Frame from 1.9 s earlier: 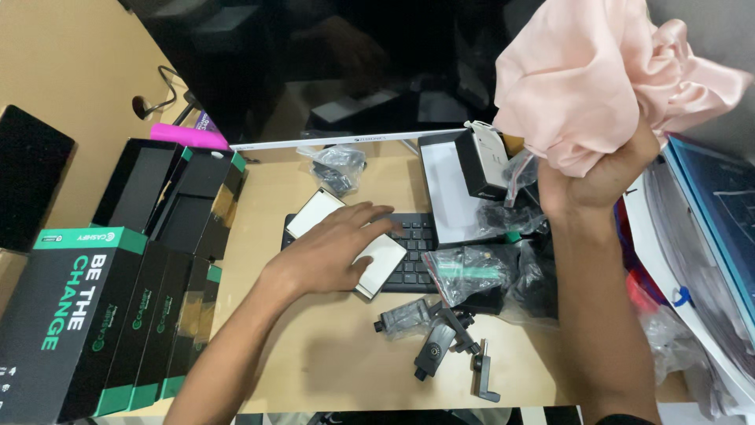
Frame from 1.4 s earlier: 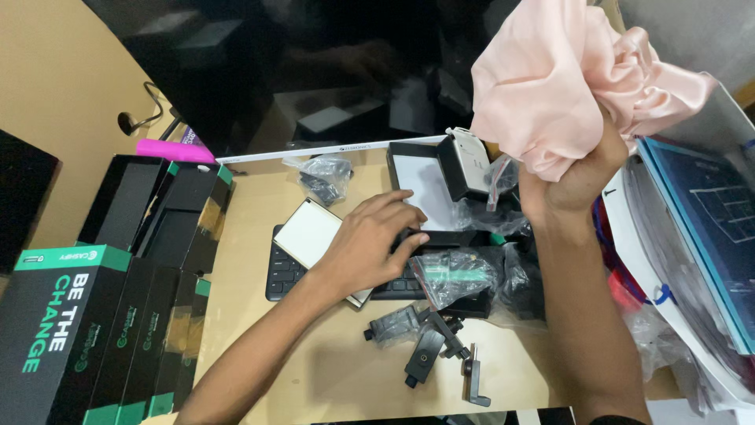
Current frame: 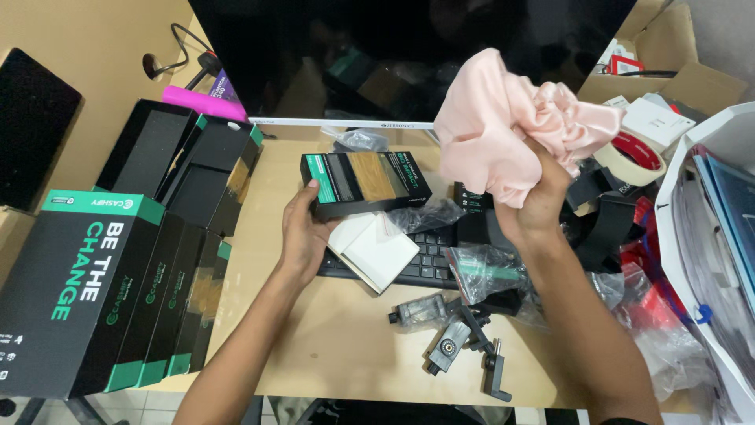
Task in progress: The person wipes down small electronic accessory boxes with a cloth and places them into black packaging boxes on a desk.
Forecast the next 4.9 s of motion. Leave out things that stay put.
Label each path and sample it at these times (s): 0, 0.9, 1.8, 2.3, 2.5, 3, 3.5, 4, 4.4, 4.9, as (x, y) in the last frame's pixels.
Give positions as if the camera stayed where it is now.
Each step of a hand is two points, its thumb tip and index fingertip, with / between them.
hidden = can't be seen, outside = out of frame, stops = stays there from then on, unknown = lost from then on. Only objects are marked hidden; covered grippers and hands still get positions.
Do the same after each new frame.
pink satin cloth: (513, 124) (425, 172) (428, 170) (538, 114) (591, 108) (645, 105) (669, 105) (647, 101) (615, 108) (605, 106)
black box tray with white interior: (370, 248) (307, 220) (275, 197) (294, 207) (282, 223) stops
small black box with gray stripes and brown tape: (366, 181) (388, 167) stops
black 'Small Change Big Impact' box: (475, 213) (475, 213) (475, 213) (475, 213) (475, 213) (475, 213) (494, 208) (434, 197) (400, 234) (395, 258)
small clear plastic bag of black parts: (426, 216) hidden (412, 209) stops
left hand: (311, 184)/(330, 182) (376, 269)/(371, 195) (269, 233)/(265, 211) (291, 237)/(292, 209) (322, 247)/(325, 217) (461, 236)/(463, 196) (506, 231)/(459, 144) (429, 159)/(411, 122) (398, 191)/(392, 160) (402, 216)/(391, 176)
right hand: (529, 141)/(505, 124) (439, 169)/(418, 165) (445, 166)/(422, 161) (573, 126)/(540, 94) (636, 120)/(599, 95) (689, 110)/(647, 84) (721, 106)/(672, 86) (696, 114)/(648, 107) (658, 116)/(623, 87) (649, 119)/(608, 93)

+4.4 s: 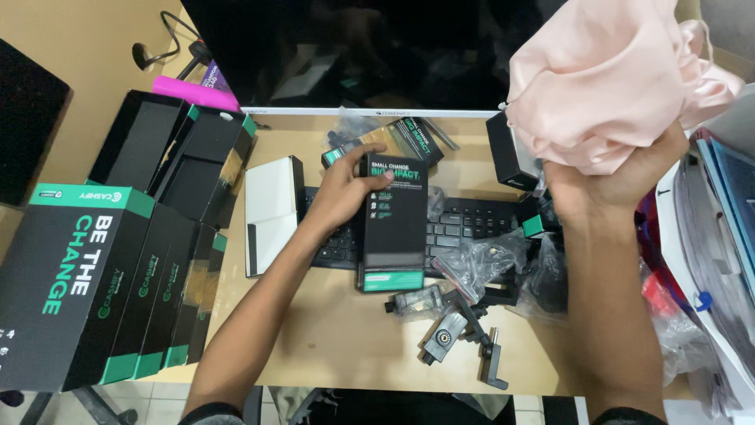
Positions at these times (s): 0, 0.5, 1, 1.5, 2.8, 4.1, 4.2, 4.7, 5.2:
pink satin cloth: (611, 85) (596, 84) (556, 89) (477, 120) (313, 239) (276, 273) (292, 274) (289, 276) (274, 302)
black 'Small Change Big Impact' box: (393, 222) (384, 245) (366, 225) stops
Cashify box lid with brown tape: (206, 165) (206, 165) (204, 161) (247, 135) (355, 168) (323, 225) (323, 233) (325, 232) (320, 227)
left hand: (391, 177)/(385, 146) (393, 203)/(382, 162) (261, 159)/(239, 139) (233, 122)/(228, 88) (382, 219)/(395, 197) (279, 182)/(343, 184) (276, 182)/(324, 155) (277, 180)/(328, 152) (277, 177)/(319, 147)
right hand: (657, 93)/(621, 63) (647, 96)/(604, 70) (611, 103)/(571, 65) (513, 129)/(491, 101) (353, 271)/(342, 229) (355, 283)/(335, 242) (363, 285)/(343, 242) (354, 292)/(339, 247) (339, 306)/(322, 264)

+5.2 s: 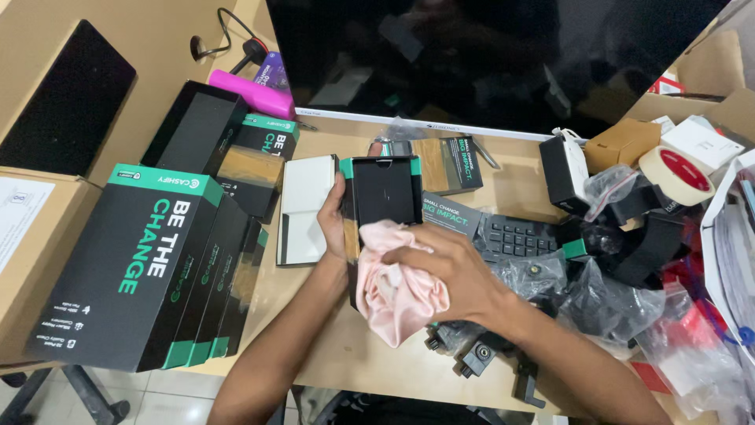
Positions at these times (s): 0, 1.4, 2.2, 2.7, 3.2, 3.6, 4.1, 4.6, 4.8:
pink satin cloth: (396, 283) (435, 236) (515, 164) (493, 175) (516, 193) stops
black 'Small Change Big Impact' box: (446, 227) (446, 227) (446, 227) (446, 227) (446, 227) (422, 252) (432, 239) (397, 227) (380, 226)
Cashify box lid with brown tape: (383, 224) (352, 208) (360, 207) (358, 208) (367, 210) (356, 207) (346, 201) (343, 217) (343, 223)
left hand: (338, 173)/(380, 148) (299, 171)/(351, 165) (303, 170)/(365, 160) (302, 169)/(371, 156) (319, 162)/(362, 161) (302, 161)/(346, 157) (289, 162)/(335, 155) (309, 170)/(367, 160) (317, 173)/(364, 158)
right hand: (395, 303)/(384, 260) (430, 253)/(430, 226) (487, 184)/(532, 142) (507, 212)/(491, 169) (476, 254)/(470, 195) (397, 283)/(408, 246) (410, 270)/(415, 222) (387, 258)/(386, 173) (366, 249)/(363, 167)

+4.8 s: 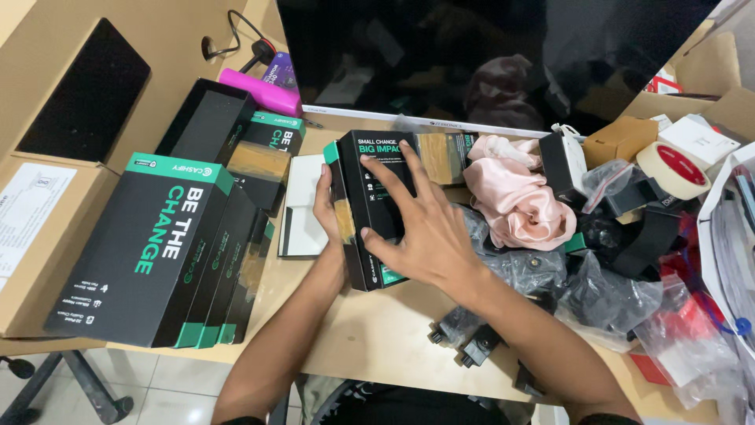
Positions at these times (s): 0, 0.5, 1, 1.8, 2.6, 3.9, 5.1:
black 'Small Change Big Impact' box: (383, 210) (377, 210) (370, 210) (401, 224) hidden hidden hidden
Cashify box lid with brown tape: (346, 215) (345, 213) (347, 214) (381, 217) (375, 182) (301, 303) (274, 274)
black keyboard: (355, 242) (355, 242) (355, 242) (355, 242) (355, 242) (355, 242) (415, 219)
left hand: (321, 166)/(368, 152) (321, 167)/(370, 159) (318, 168)/(359, 162) (298, 150)/(346, 157) (383, 245)/(360, 188) (313, 373)/(299, 333) (303, 323)/(309, 299)
right hand: (369, 237)/(367, 156) (362, 234)/(365, 160) (348, 234)/(360, 164) (408, 269)/(398, 190) (421, 213)/(411, 182) (322, 303)/(334, 295) (345, 260)/(331, 220)

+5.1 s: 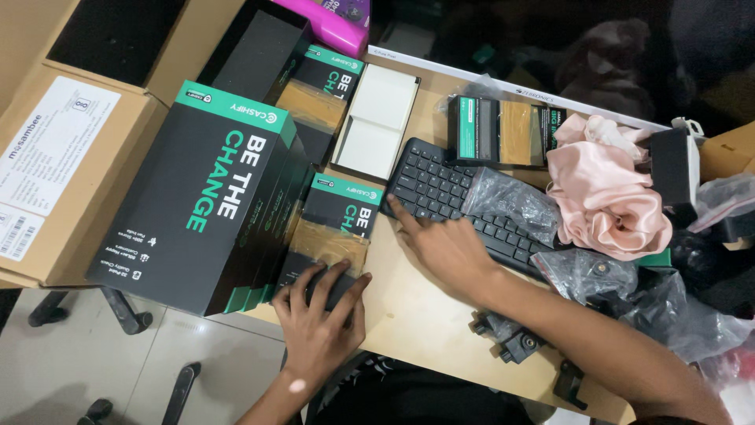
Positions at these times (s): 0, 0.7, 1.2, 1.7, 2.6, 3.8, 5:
pink satin cloth: (605, 189) (605, 189) (605, 189) (605, 189) (605, 189) (587, 189) (571, 215)
Cashify box lid with brown tape: (329, 242) (335, 238) (332, 235) (305, 232) (318, 212) (366, 233) (366, 233)
black Cashify box lid with green trim: (256, 51) (256, 51) (256, 51) (256, 51) (255, 2) (468, 233) (488, 237)
black keyboard: (478, 207) (479, 215) (471, 221) stops
left hand: (353, 300)/(366, 277) (356, 289)/(362, 260) (389, 292)/(393, 263) (401, 188)/(392, 164) (381, 167)/(381, 155) (465, 232)/(470, 220) (473, 217)/(476, 215)
right hand: (404, 240)/(397, 194) (394, 234)/(391, 194) (393, 202)/(386, 182) (324, 95)/(307, 64) (326, 44)/(320, 32) (614, 210)/(618, 185) (619, 206)/(628, 194)

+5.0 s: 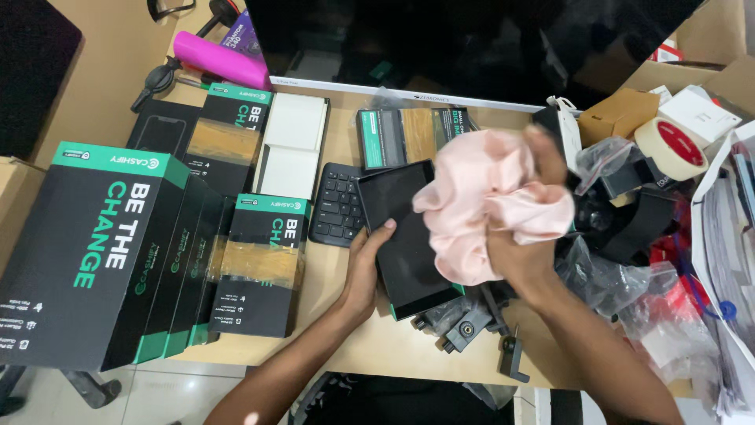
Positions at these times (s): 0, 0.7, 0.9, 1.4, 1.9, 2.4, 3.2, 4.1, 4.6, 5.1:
pink satin cloth: (490, 203) (423, 227) (407, 272) (420, 257) (480, 225) (430, 214) (440, 245) (454, 301) (476, 212) (471, 216)
black Cashify box lid with green trim: (410, 240) (413, 282) (387, 236) (384, 234) (424, 297) (372, 190) (376, 181) (400, 242) (430, 236) (425, 228)
left hand: (388, 224)/(398, 221) (379, 227)/(426, 227) (345, 210)/(414, 220) (342, 202)/(412, 203) (407, 232)/(405, 192) (386, 223)/(388, 191) (333, 198)/(345, 164) (365, 210)/(387, 199) (416, 230)/(447, 223) (396, 211)/(428, 213)
right hand: (512, 191)/(517, 178) (421, 254)/(412, 198) (417, 301)/(394, 254) (432, 277)/(405, 237) (449, 287)/(433, 213) (427, 260)/(424, 200) (424, 283)/(436, 207) (421, 301)/(417, 263) (455, 209)/(479, 170) (458, 239)/(461, 191)

